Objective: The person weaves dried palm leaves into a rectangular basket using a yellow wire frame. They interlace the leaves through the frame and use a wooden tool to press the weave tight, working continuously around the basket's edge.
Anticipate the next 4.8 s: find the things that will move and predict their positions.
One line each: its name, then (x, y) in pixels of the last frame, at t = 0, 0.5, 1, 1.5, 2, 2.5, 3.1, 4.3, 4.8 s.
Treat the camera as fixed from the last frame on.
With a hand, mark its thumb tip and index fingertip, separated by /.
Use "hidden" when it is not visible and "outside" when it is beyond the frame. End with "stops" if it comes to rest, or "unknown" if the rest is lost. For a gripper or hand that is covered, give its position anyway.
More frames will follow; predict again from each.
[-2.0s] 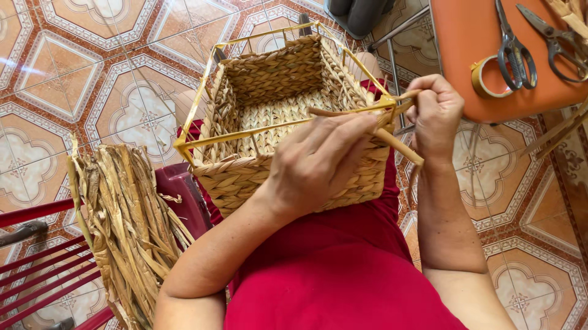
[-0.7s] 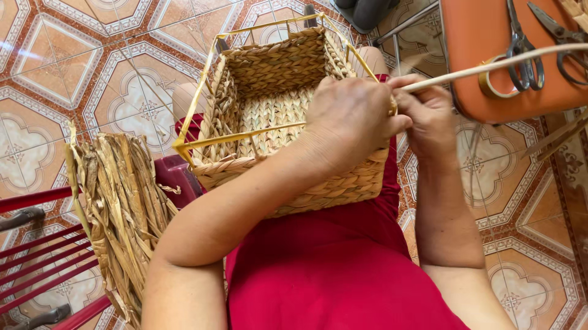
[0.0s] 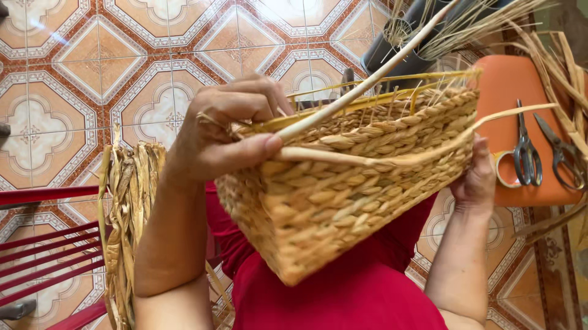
woven basket with yellow wire frame: (340, 170) (325, 110) (312, 102) (282, 100) (256, 92) (280, 93) (265, 87) (244, 83) (244, 83)
thin pale palm strand: (372, 81) (302, 98) (295, 89) (246, 66) (224, 75) (284, 97) (274, 87) (263, 88) (263, 88)
thin tan palm strand: (423, 158) (317, 155) (297, 146) (264, 150) (239, 146) (260, 154) (271, 124) (241, 128) (241, 128)
long twisted dried palm strand: hidden hidden hidden hidden hidden hidden hidden (119, 158) (178, 145)
left hand: (278, 140)/(271, 138) (237, 118)/(233, 101) (232, 114)/(226, 101) (222, 109)/(219, 104) (215, 104)/(211, 99) (227, 97)/(231, 94) (220, 92)/(226, 85) (120, 144)/(123, 142) (216, 109)/(208, 97)
right hand: (483, 143)/(452, 129) (430, 143)/(436, 131) (428, 116)/(430, 105) (270, 118)/(258, 109) (222, 116)/(217, 110) (279, 109)/(289, 106) (279, 136)/(280, 126) (290, 107)/(285, 97) unknown

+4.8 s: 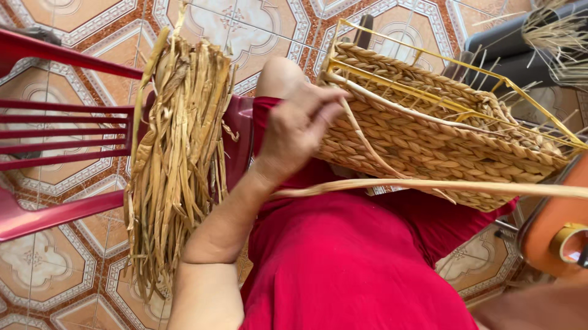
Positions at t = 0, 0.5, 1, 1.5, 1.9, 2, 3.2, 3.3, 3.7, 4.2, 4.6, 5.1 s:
woven basket with yellow wire frame: (436, 124) (437, 127) (422, 122) (421, 125) (426, 129) (427, 128) (442, 119) (440, 120) (429, 123) (428, 122) (424, 124) (440, 119)
thin pale palm strand: (418, 116) (431, 116) (435, 115) (426, 107) (395, 103) (375, 103) (385, 116) (385, 115) (396, 123) (369, 119) (377, 145) (381, 138)
thin tan palm strand: (379, 160) (376, 159) (362, 156) (348, 131) (423, 87) (417, 80) (403, 109) (405, 112) (391, 114) (377, 117) (387, 147) (394, 138)
long twisted dried palm strand: (279, 115) (373, 142) (484, 173) (479, 176) (476, 184) (490, 193) (372, 131) (371, 136) (508, 187) (488, 75) (500, 155) (464, 155)
left hand: (343, 107)/(345, 92) (349, 83)/(348, 78) (333, 94)/(331, 88) (346, 78)/(340, 69) (360, 93)/(356, 87) (354, 86)/(348, 82) (362, 90)/(358, 74) (366, 87)/(361, 72) (375, 103)/(370, 93) (362, 83)/(363, 77) (373, 91)/(371, 90) (363, 86)/(367, 73)

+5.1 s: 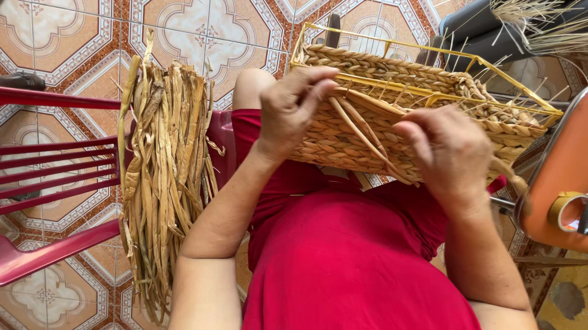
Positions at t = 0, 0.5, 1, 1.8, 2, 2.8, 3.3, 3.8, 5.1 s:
woven basket with yellow wire frame: (413, 108) (410, 113) (412, 111) (417, 112) (420, 113) (420, 112) (416, 113) (420, 113) (425, 113)
thin pale palm strand: (360, 135) (401, 133) (446, 131) (402, 112) (388, 109) (392, 131) (378, 151) (388, 156) (474, 102)
thin tan palm strand: (370, 133) (383, 123) (397, 114) hidden hidden (395, 119) (388, 146) (393, 146) (411, 101)
long twisted dried palm strand: (450, 139) (480, 167) (466, 160) (421, 168) (418, 168) (497, 72) (494, 146) (474, 157) (475, 179)
left hand: (334, 85)/(335, 71) (367, 106)/(364, 98) (354, 97)/(357, 89) (376, 102)/(388, 97) (358, 92)/(360, 75) (378, 94)/(374, 90) (384, 96)/(378, 93) (397, 102)/(400, 97) (394, 99)/(392, 88)
right hand: (396, 124)/(410, 119) (392, 110)/(397, 105) (375, 105)/(376, 96) (412, 121)/(429, 122) (416, 122)/(431, 125) (405, 115)/(405, 100) (397, 118)/(407, 99) (440, 140)/(453, 142) (402, 110)/(406, 108)

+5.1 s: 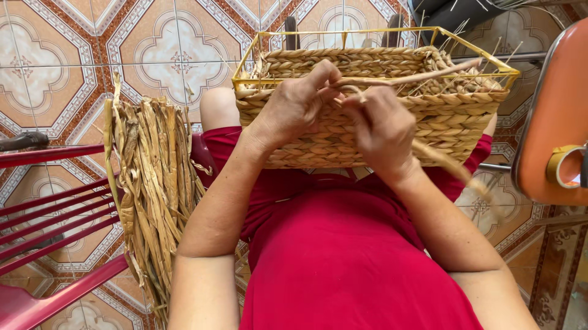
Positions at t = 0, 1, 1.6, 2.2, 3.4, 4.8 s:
thin pale palm strand: (413, 79) (391, 99) (388, 106) hidden hidden hidden
long twisted dried palm strand: (432, 154) (400, 155) (517, 147) (476, 85) (480, 130) (452, 149)
left hand: (338, 91)/(333, 81) (332, 94)/(327, 71) (365, 106)/(358, 87) (360, 80)/(355, 79) (364, 85)/(361, 77) (372, 97)/(370, 86)
right hand: (347, 100)/(349, 98) (408, 105)/(426, 94) (414, 109)/(416, 107) (366, 97)/(370, 94) (381, 116)/(383, 110) (384, 85)/(396, 83)

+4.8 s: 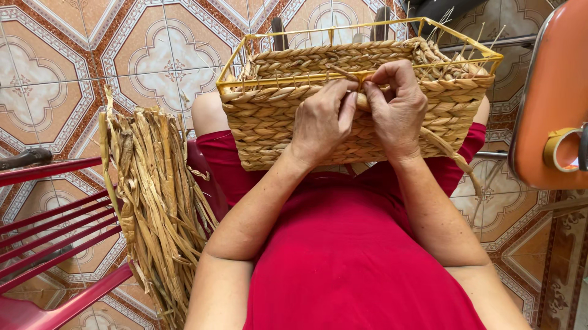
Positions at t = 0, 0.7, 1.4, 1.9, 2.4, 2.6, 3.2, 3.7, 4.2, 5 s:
woven basket with yellow wire frame: (356, 99) (358, 97) (360, 95) (363, 89) (365, 91) (366, 88) (355, 90) stops
long twisted dried palm strand: (436, 142) (425, 148) (375, 110) (385, 117) stops
long golden dried palm strand: hidden hidden hidden hidden hidden hidden (147, 165) (123, 151) (270, 147) (384, 157)
left hand: (355, 94)/(353, 83) (330, 116)/(350, 86) (339, 90)/(336, 76) (328, 95)/(326, 58) (320, 101)/(315, 89) (318, 97)/(309, 87) (181, 155)/(158, 152) (127, 166)/(134, 166) (260, 161)/(262, 161) (333, 108)/(335, 100)
right hand: (368, 81)/(379, 78) (375, 79)/(385, 73) (382, 83)/(386, 76) (397, 86)/(407, 62) (415, 79)/(425, 77) (422, 76)/(433, 73) (501, 95)/(504, 94) (486, 86)/(489, 86) (353, 141)/(346, 116) (554, 128)/(564, 115)

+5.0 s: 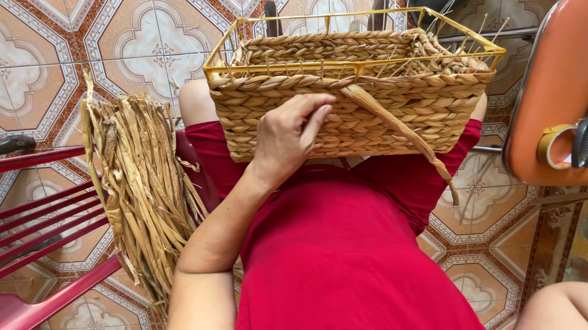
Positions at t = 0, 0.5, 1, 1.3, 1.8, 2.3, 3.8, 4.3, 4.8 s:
long twisted dried palm strand: (415, 139) (382, 109) (384, 107) (386, 107) (392, 88) (329, 65) (356, 157) (347, 163) (329, 119)
long golden dried palm strand: (380, 161) (479, 173) (499, 163) (502, 160) (517, 142) (509, 99) (460, 155) (457, 140) (455, 146)
left hand: (327, 107)/(330, 98) (351, 79)/(347, 80) (322, 88)/(327, 89) (315, 93)/(319, 96) (291, 100)/(297, 101) (318, 146)/(340, 124) (319, 83)/(317, 80) (308, 100)/(307, 98) (324, 73)/(318, 59)
right hand: (562, 135)/(572, 121) (389, 139)/(392, 124) (393, 132)/(399, 122) (395, 129)/(401, 117) (416, 104)/(425, 101) (363, 79)/(370, 80) (349, 102)/(350, 91) (326, 92)/(331, 78) (335, 128)/(343, 120)

